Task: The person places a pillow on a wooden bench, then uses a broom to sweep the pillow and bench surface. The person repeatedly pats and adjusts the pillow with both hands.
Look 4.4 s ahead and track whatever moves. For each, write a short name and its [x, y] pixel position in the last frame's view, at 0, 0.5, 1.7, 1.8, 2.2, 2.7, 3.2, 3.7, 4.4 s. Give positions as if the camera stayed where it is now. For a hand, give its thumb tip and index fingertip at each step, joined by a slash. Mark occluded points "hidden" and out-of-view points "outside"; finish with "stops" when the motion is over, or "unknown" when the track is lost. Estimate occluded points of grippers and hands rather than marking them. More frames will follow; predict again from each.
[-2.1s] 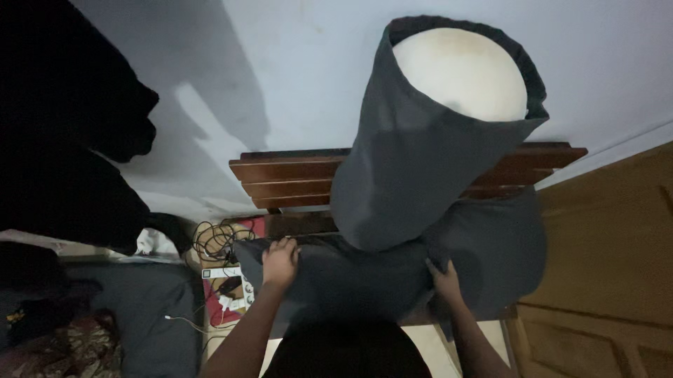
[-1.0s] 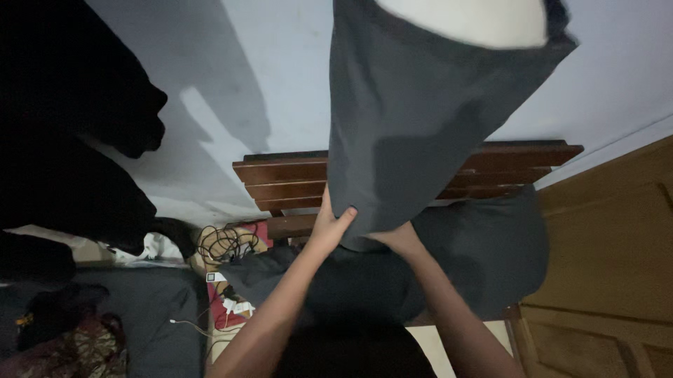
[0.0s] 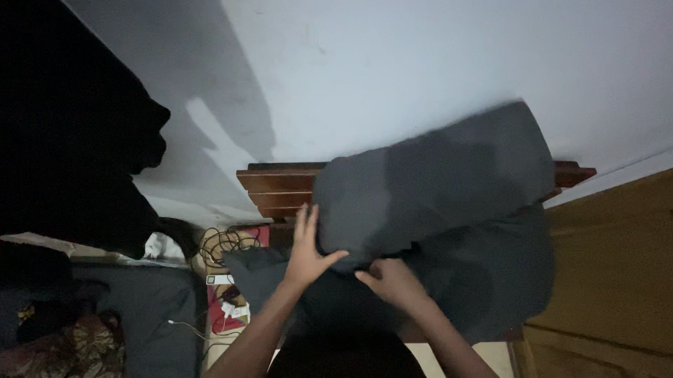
dark gray bolster with white filling showing at one end: [431, 189] [418, 216] [362, 237] [358, 238] [341, 250] [351, 239] [330, 243] [318, 242] [322, 241]
long dark gray bolster pillow: [342, 299] [342, 299] [342, 299] [342, 299] [342, 299] [274, 312] [335, 319] [333, 307] [328, 314]
left hand: [347, 255]/[312, 206] [348, 247]/[335, 226] [277, 236]/[273, 238] [285, 235]/[285, 239] [282, 246]/[303, 252] [322, 329]/[317, 300] [366, 311]/[377, 300] [247, 284]/[215, 277] [262, 254]/[265, 251]
right hand: [363, 275]/[372, 278] [418, 250]/[419, 226] [444, 235]/[461, 243] [426, 236]/[442, 247] [389, 233]/[387, 244] [421, 251]/[429, 257] [378, 250]/[391, 247] [403, 263]/[423, 254] [389, 256]/[387, 243]

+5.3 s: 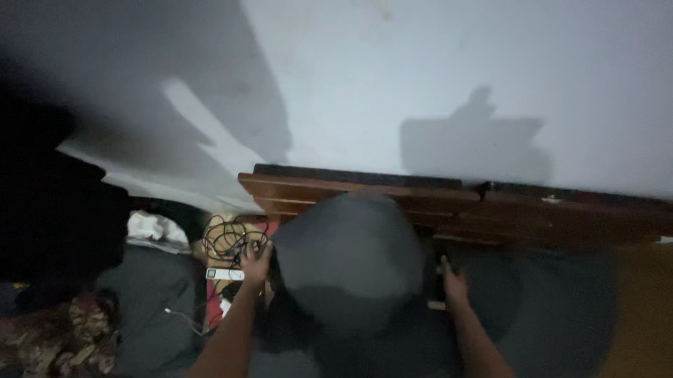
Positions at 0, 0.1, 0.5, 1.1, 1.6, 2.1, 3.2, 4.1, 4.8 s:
dark gray bolster with white filling showing at one end: [350, 262] [350, 267] [364, 279] [361, 223] stops
long dark gray bolster pillow: [342, 355] [342, 355] [342, 355] [341, 358] [344, 335] [350, 340] [326, 304] stops
left hand: [269, 244]/[250, 238] [275, 240]/[274, 240] [317, 247]/[325, 251] [316, 346]/[298, 309] [314, 334]/[329, 317] [323, 356]/[314, 319] outside outside outside
right hand: [444, 256]/[456, 264] [432, 257]/[432, 267] [407, 255]/[397, 262] [406, 322]/[416, 310] [417, 351]/[412, 327] [421, 362]/[437, 318] outside outside outside

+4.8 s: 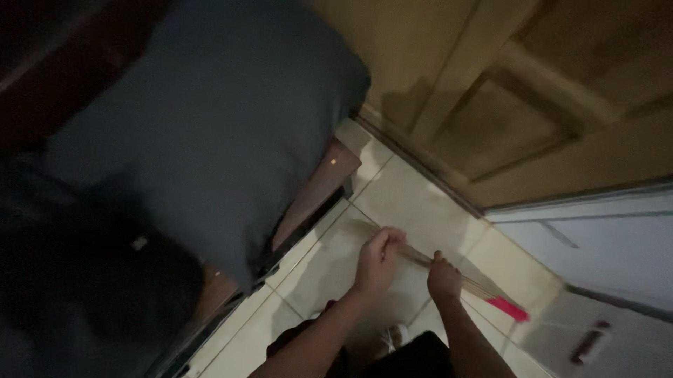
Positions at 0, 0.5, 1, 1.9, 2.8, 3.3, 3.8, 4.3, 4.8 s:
stick broom with pink handle: [454, 276] [418, 242] [325, 198] [352, 199] [298, 145] [324, 165] [252, 106] [310, 108] [352, 156]
left hand: [389, 245]/[401, 239] [390, 317]/[366, 260] [248, 229]/[250, 209] [120, 308]/[128, 290] [105, 309]/[94, 281] [237, 281]/[229, 257] [94, 288]/[85, 258] [163, 317]/[144, 291] [176, 321]/[169, 298]
right hand: [435, 267]/[438, 262] [426, 281]/[435, 254] [302, 312]/[350, 244] [343, 318]/[361, 295] [309, 284]/[326, 235] [403, 243]/[402, 225] [351, 225]/[367, 185] [396, 224]/[407, 203] [420, 250]/[419, 238]

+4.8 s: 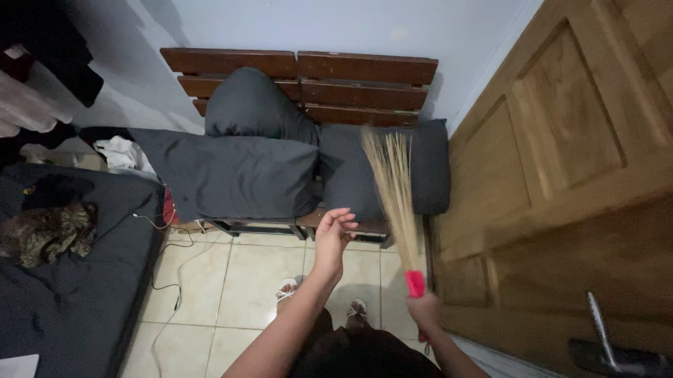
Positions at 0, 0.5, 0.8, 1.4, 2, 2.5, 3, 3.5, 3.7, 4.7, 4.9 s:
stick broom with pink handle: [405, 236] [417, 222] [429, 210] [406, 221] [398, 223] [373, 234] [370, 187] [373, 172] [378, 189] [390, 171] [393, 179]
left hand: [341, 219]/[346, 211] [346, 225]/[351, 218] [344, 229]/[350, 221] [343, 239]/[350, 227] [336, 233]/[342, 224] [325, 227]/[330, 219] [316, 217]/[324, 211] [327, 229]/[332, 219] [343, 235]/[344, 224] [361, 245]/[365, 235] [359, 245]/[363, 235]
right hand: [409, 294]/[413, 290] [396, 282]/[403, 278] [400, 272]/[410, 269] [380, 278]/[384, 277] [402, 293]/[408, 287] [384, 287]/[394, 282] [389, 252]/[396, 248] [396, 249]/[407, 243] [403, 262]/[407, 257] [412, 261]/[416, 255] [408, 268]/[415, 265]

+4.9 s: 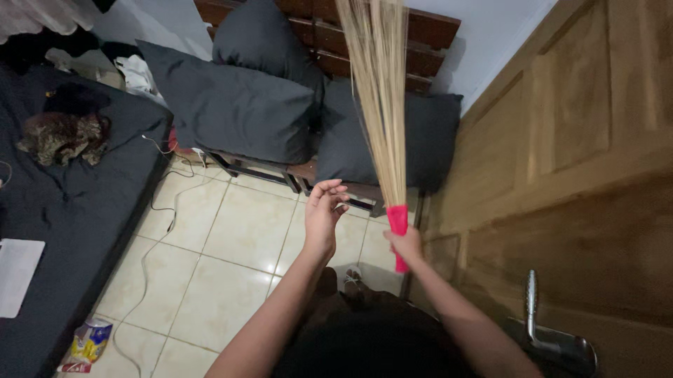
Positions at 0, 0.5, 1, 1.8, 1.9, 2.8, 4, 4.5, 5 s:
stick broom with pink handle: [388, 142] [407, 135] [414, 138] [442, 148] [458, 148] [405, 177] [398, 206] [420, 211] [430, 204]
left hand: [332, 192]/[337, 183] [333, 192]/[338, 182] [330, 199]/[335, 188] [336, 209]/[340, 197] [330, 209]/[335, 198] [298, 214]/[301, 202] [310, 208]/[314, 198] [340, 184]/[346, 178] [352, 162]/[360, 153]
right hand: [384, 232]/[392, 231] [396, 223]/[402, 222] [403, 236]/[411, 230] [398, 223]/[423, 218] [399, 216]/[432, 210] [372, 192]/[373, 197] [373, 207]/[371, 214] [409, 215]/[396, 227] [441, 202]/[439, 203]

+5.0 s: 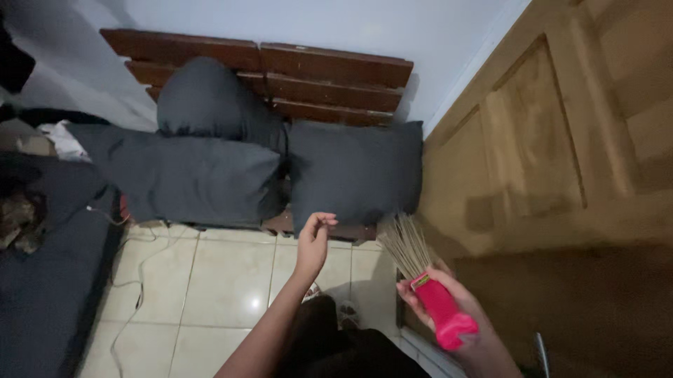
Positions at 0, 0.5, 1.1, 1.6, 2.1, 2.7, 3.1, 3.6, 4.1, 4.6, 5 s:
dark gray rectangular pillow: [354, 173] [354, 173] [354, 173] [361, 188] [364, 163] [407, 71] [386, 78] [356, 107] stops
stick broom with pink handle: [419, 273] [405, 184] [417, 204] [419, 220] [411, 226] [425, 222] [428, 218] [431, 186] [432, 179] [373, 225] [318, 256]
left hand: [329, 226]/[336, 216] [400, 193]/[407, 159] [370, 176]/[356, 165] [325, 191]/[299, 198] [334, 183]/[330, 174] [385, 86]/[385, 50] [391, 53]/[405, 35] [359, 136]/[352, 102] [437, 213]/[409, 167] [368, 239]/[362, 223] [356, 264]/[357, 234]
right hand: [430, 271]/[427, 268] [431, 167]/[402, 174] [414, 188]/[415, 179] [407, 213]/[404, 206] [395, 220]/[392, 215] [409, 212]/[408, 204] [411, 205]/[410, 202] [428, 165]/[432, 168] [435, 151]/[439, 151] [427, 167]/[444, 128] [400, 270]/[401, 252]

